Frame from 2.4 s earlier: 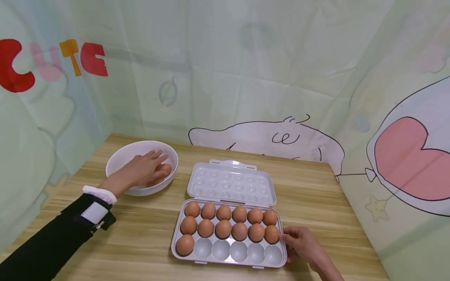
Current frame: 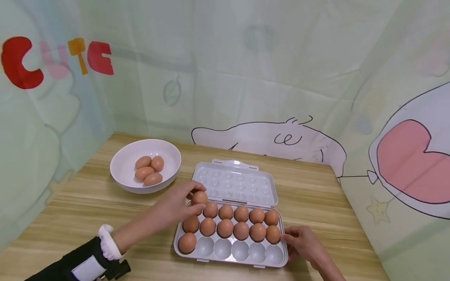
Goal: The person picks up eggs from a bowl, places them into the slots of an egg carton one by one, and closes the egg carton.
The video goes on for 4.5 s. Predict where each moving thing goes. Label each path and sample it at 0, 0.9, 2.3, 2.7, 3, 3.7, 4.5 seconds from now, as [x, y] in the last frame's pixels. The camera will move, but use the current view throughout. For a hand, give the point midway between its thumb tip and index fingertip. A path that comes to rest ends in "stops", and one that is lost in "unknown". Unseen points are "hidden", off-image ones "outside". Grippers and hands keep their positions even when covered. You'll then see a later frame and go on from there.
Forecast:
brown egg: [200, 199] [209, 239] [206, 245] stops
left hand: [197, 197] [206, 237] [204, 245] [202, 244] [202, 226] [178, 178] [158, 166]

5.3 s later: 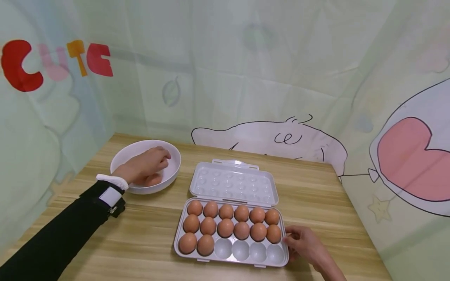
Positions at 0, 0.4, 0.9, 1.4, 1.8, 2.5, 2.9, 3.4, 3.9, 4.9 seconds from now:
brown egg: [162, 160] [177, 162] [208, 202] [221, 239] [225, 248] stops
left hand: [162, 160] [178, 166] [207, 202] [218, 240] [220, 247] [220, 248] [219, 249] [221, 238] [209, 213] [163, 174]

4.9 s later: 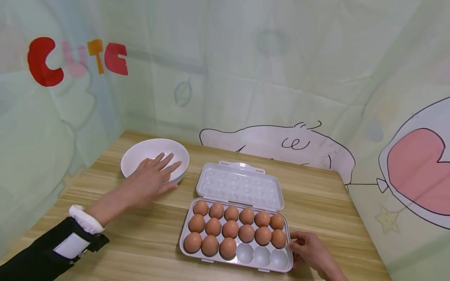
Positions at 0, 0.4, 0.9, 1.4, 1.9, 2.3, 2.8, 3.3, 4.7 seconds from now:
brown egg: [163, 177] [163, 177] [163, 177] [165, 175] [167, 172] [171, 160] [195, 177] [229, 215] [249, 252]
left hand: [171, 173] [161, 166] [159, 178] [160, 175] [166, 171] [171, 160] [189, 180] [226, 217] [243, 254]

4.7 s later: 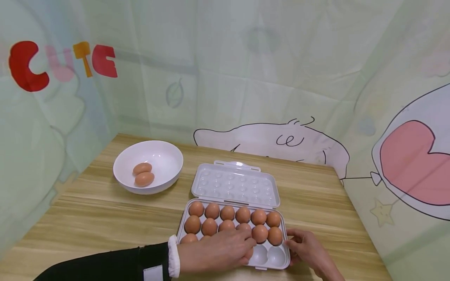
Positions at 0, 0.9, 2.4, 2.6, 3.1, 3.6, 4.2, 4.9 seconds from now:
left hand: [240, 254] [239, 254] [240, 250] [243, 242] [228, 222] [192, 190] [154, 169] [142, 178]

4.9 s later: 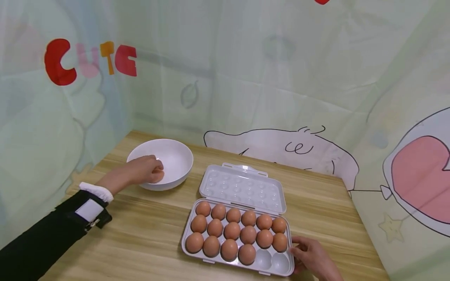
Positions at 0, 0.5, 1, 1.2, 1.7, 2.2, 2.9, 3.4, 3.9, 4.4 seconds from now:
brown egg: [156, 176] [157, 177] [161, 170] [162, 167] [192, 165] [227, 189] [266, 239] [272, 253] [268, 258] [267, 259]

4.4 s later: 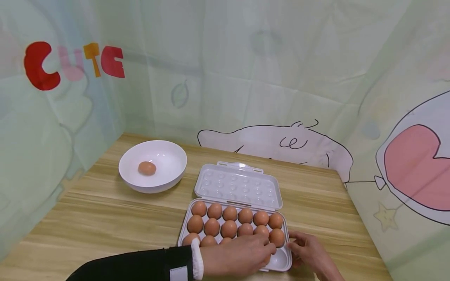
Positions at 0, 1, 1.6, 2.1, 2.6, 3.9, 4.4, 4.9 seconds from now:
left hand: [260, 257] [260, 255] [258, 254] [260, 250] [246, 228] [156, 159] [150, 164] [149, 172]

